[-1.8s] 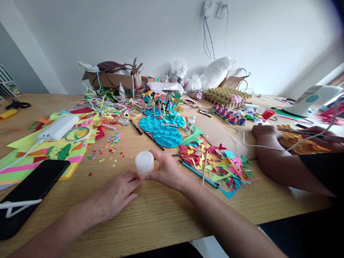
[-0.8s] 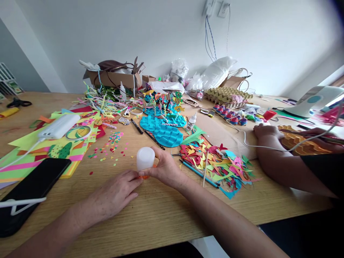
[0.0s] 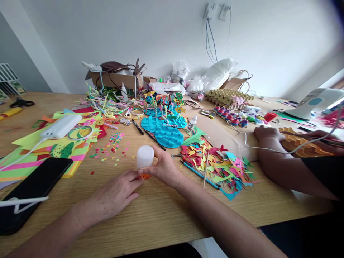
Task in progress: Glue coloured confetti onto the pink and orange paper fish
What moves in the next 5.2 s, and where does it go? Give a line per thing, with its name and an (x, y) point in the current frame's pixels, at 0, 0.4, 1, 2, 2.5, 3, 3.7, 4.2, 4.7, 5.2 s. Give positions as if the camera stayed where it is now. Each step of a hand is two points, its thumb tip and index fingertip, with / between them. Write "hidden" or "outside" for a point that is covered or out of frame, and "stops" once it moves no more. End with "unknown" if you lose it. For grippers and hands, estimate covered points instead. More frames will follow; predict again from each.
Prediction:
white glue bottle with yellow label: (145, 158) (149, 154) (149, 154) (152, 153) (153, 155) (148, 159) (151, 156) (151, 155) (161, 147) (168, 141)
left hand: (135, 192)/(146, 183) (136, 192)/(146, 186) (136, 191)/(146, 186) (136, 192)/(145, 186) (136, 192)/(145, 186) (136, 192)/(146, 184) (136, 191)/(145, 185) (136, 192)/(145, 186) (136, 192)/(146, 186) (134, 174)/(144, 165)
right hand: (136, 172)/(142, 158) (141, 166)/(146, 154) (142, 164)/(147, 153) (145, 164)/(150, 154) (145, 169)/(150, 155) (142, 174)/(147, 160) (143, 168)/(147, 155) (142, 168)/(147, 154) (153, 157)/(157, 142) (173, 135)/(170, 136)

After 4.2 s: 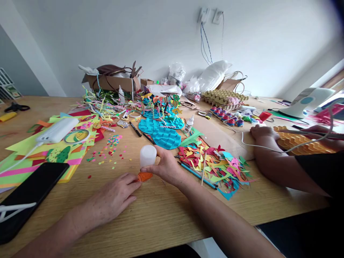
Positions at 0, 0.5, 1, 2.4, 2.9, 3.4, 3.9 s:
white glue bottle with yellow label: (148, 157) (158, 148) (165, 143) (155, 157) (175, 134) (188, 122) (188, 123)
left hand: (134, 195)/(143, 188) (134, 194)/(144, 188) (131, 176)/(141, 168) (156, 162)/(157, 150) (144, 170)/(152, 157) (134, 179)/(144, 172) (134, 177)/(142, 173)
right hand: (140, 170)/(144, 156) (149, 159)/(153, 144) (169, 136)/(167, 137) (147, 171)/(147, 156) (170, 143)/(172, 135) (184, 127)/(187, 123) (183, 131)/(186, 127)

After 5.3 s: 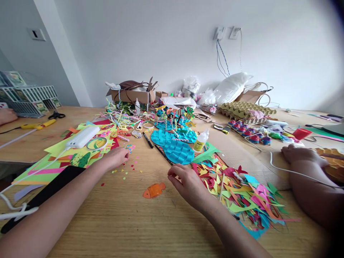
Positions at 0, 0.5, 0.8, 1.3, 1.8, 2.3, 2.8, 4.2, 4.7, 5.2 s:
blue confetti dot: hidden hidden hidden hidden hidden hidden (155, 166) (157, 176) (157, 180) hidden
left hand: (126, 159)/(126, 161) (126, 159)/(126, 160) (125, 150)/(125, 153) (133, 144)/(133, 141) (134, 144)/(134, 141) (136, 142)/(135, 141) (154, 166)/(153, 167) (154, 176)/(153, 179) (151, 178)/(152, 181) (140, 194)/(148, 197)
right hand: (171, 176)/(168, 179) (170, 179)/(167, 182) (169, 181)/(166, 184) (168, 182)/(165, 186) (169, 182)/(165, 186) (169, 182)/(166, 186) (167, 175)/(165, 176) (161, 176)/(159, 178) (160, 180)/(157, 181) (158, 187)/(154, 189)

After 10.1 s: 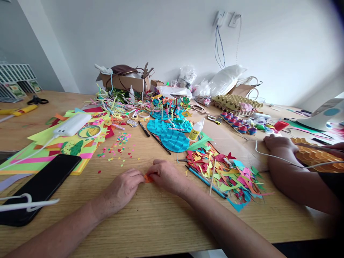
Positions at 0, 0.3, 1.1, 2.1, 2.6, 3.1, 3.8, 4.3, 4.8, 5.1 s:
left hand: (136, 181)/(146, 185) (137, 180)/(146, 185) (137, 180)/(146, 185) (137, 180)/(145, 185) (136, 180)/(147, 184) (119, 141)/(122, 142) (123, 143)/(122, 140) (121, 140)/(120, 140) (119, 142)/(119, 143) (119, 142)/(120, 143)
right hand: (153, 175)/(148, 179) (153, 174)/(147, 178) (154, 175)/(147, 178) (154, 174)/(148, 177) (157, 168)/(151, 171) (157, 177)/(156, 183) (159, 175)/(157, 180) stops

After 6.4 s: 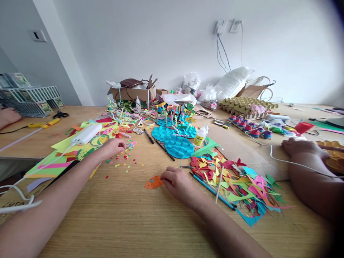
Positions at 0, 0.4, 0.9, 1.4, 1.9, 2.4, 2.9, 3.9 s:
blue confetti dot: hidden hidden (142, 162) hidden hidden hidden hidden (157, 172)
left hand: (123, 150)/(124, 150) (124, 151)/(124, 151) (144, 162)/(142, 163) (131, 152)/(130, 153) (136, 151)/(133, 152) (140, 150)/(140, 148) (142, 151)/(142, 148) (157, 171)/(155, 171)
right hand: (163, 179)/(160, 183) (164, 179)/(160, 182) (160, 173)/(155, 173) (162, 176)/(157, 177) (165, 175)/(160, 177) (165, 176)/(159, 179) (166, 176)/(160, 179) (159, 174)/(157, 175)

